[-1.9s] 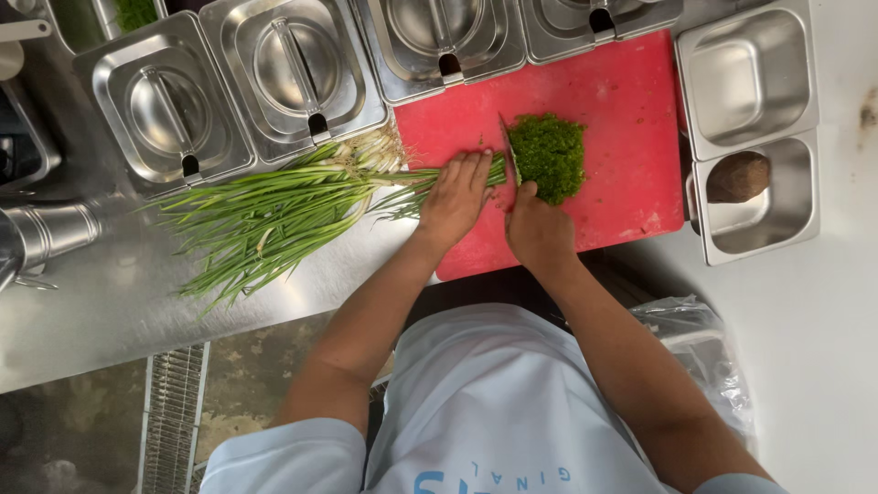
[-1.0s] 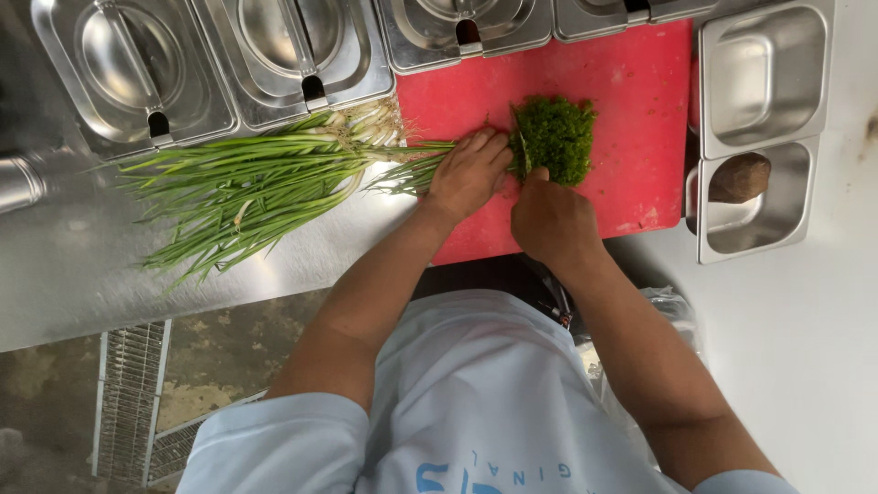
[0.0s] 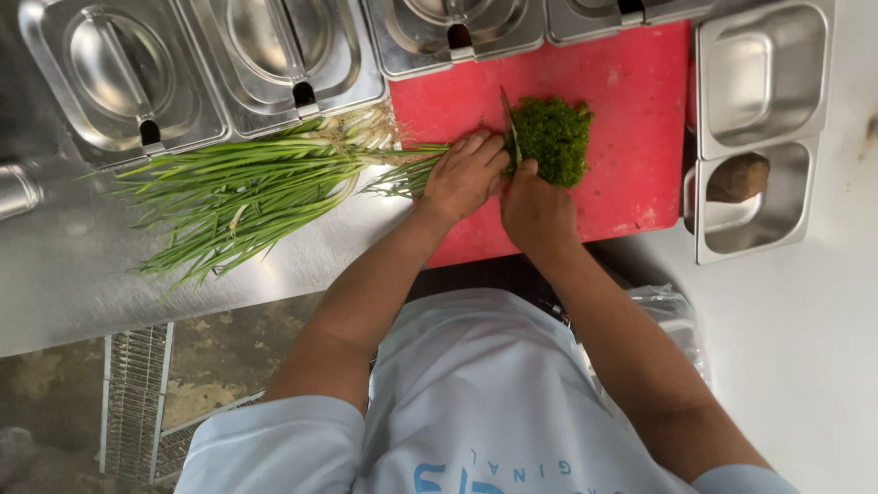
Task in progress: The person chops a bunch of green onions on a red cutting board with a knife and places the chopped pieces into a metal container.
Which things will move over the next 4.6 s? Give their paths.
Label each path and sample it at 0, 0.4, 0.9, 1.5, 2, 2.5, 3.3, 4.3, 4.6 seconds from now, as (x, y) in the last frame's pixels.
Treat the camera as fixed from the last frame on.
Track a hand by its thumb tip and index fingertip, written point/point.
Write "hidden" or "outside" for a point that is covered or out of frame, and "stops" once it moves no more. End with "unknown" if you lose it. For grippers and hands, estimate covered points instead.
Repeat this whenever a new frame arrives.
kitchen knife with black handle: (517, 145) (518, 150) (515, 167) (515, 161) (510, 156) (512, 160) (508, 167) stops
right hand: (506, 183)/(528, 181) (512, 189)/(530, 189) (513, 207)/(526, 207) (511, 206)/(527, 202) (502, 194)/(517, 194) (508, 210)/(524, 202) (505, 209)/(519, 203) (502, 217)/(518, 209) (504, 208)/(517, 207)

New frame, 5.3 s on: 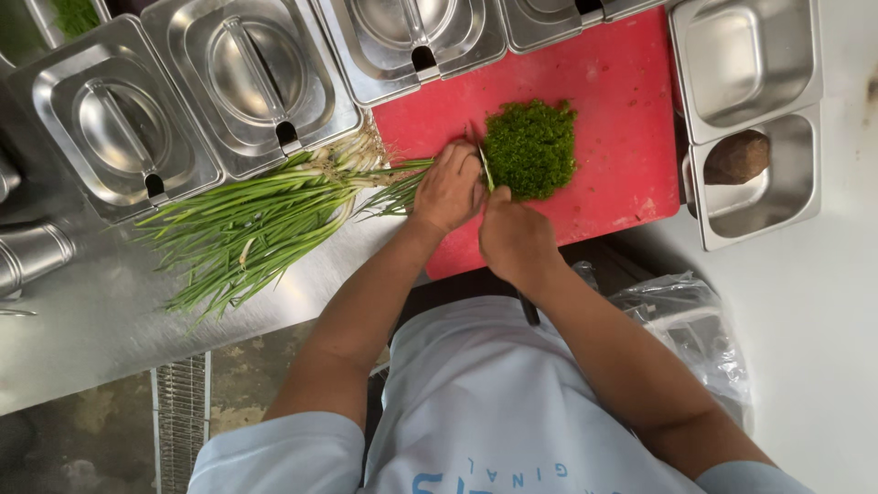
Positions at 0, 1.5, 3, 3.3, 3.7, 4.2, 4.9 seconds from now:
kitchen knife with black handle: (487, 173) (506, 160) (502, 164) (505, 166) (505, 169) (497, 159) (495, 157)
small bunch of green onion leaves: (421, 181) (443, 181) (436, 181) stops
left hand: (477, 181)/(475, 168) (491, 179)/(488, 148) (489, 187)/(490, 173) stops
right hand: (493, 216)/(502, 211) (509, 207)/(524, 199) (504, 206)/(522, 187) (510, 210)/(524, 197) (506, 215)/(522, 199) (495, 198)/(510, 195) (494, 200)/(511, 196)

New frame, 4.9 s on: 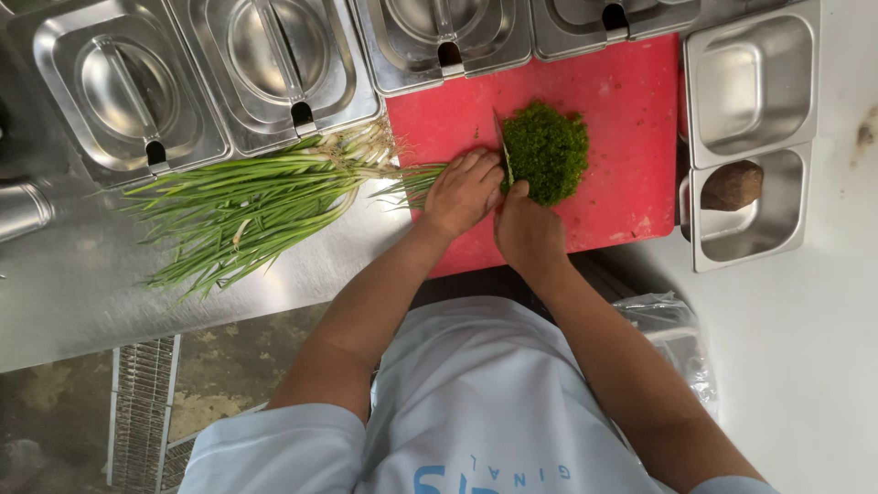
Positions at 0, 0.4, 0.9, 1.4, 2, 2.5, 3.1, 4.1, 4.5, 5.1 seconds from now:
kitchen knife with black handle: (508, 163) (509, 168) (508, 182) (506, 171) (505, 169) (507, 181) (503, 171) (503, 180) (513, 171) (510, 171)
right hand: (502, 206)/(519, 204) (506, 216)/(522, 209) (502, 225)/(520, 216) (504, 217)/(518, 211) (496, 201)/(512, 206) (506, 226)/(521, 220) (502, 210)/(513, 213) (497, 218)/(510, 218) (511, 208)/(524, 210) (506, 212)/(523, 212)

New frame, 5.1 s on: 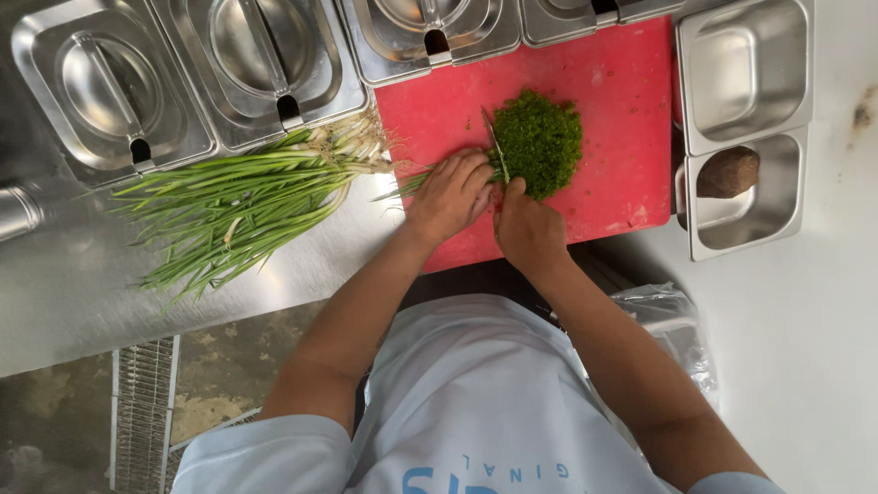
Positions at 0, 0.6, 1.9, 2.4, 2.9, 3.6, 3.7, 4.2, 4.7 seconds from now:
right hand: (499, 203)/(516, 203) (510, 213)/(524, 207) (490, 202)/(517, 181) (500, 220)/(514, 209) (491, 203)/(509, 200) (497, 214)/(510, 208) (494, 222)/(510, 210) (488, 206)/(504, 202) (496, 221)/(506, 213)

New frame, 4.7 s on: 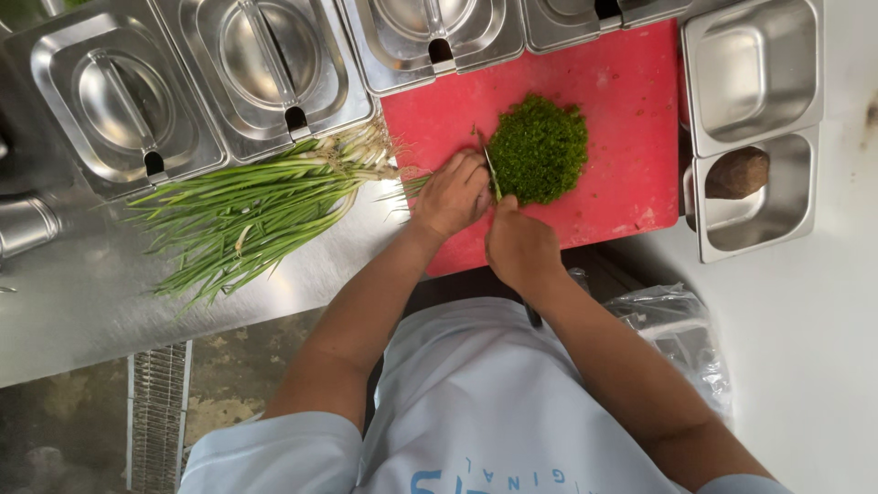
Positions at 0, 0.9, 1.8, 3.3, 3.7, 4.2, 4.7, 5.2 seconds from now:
kitchen knife with black handle: (495, 180) (505, 162) (506, 164) (497, 156) (498, 168) (491, 161) (499, 175) (492, 163)
left hand: (483, 186)/(485, 174) (474, 201)/(467, 153) (489, 179)/(489, 161) (484, 184)/(485, 169) (482, 184)/(482, 171) (480, 185)/(483, 170) (483, 182)/(482, 171) (482, 177)/(483, 172)
right hand: (499, 224)/(509, 216) (506, 207)/(522, 199) (507, 212)/(522, 204) (492, 202)/(511, 195) (498, 213)/(516, 204) (487, 200)/(504, 197) (499, 218)/(514, 211) (486, 203)/(503, 198)

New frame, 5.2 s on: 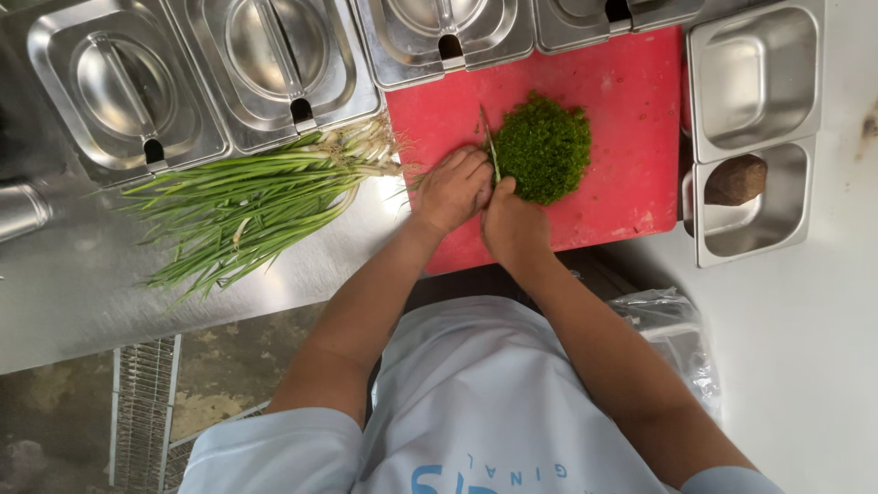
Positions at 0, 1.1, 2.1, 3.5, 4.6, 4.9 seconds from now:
left hand: (486, 176)/(487, 171) (482, 187)/(478, 147) (477, 187)/(476, 156) (479, 181)/(480, 168) stops

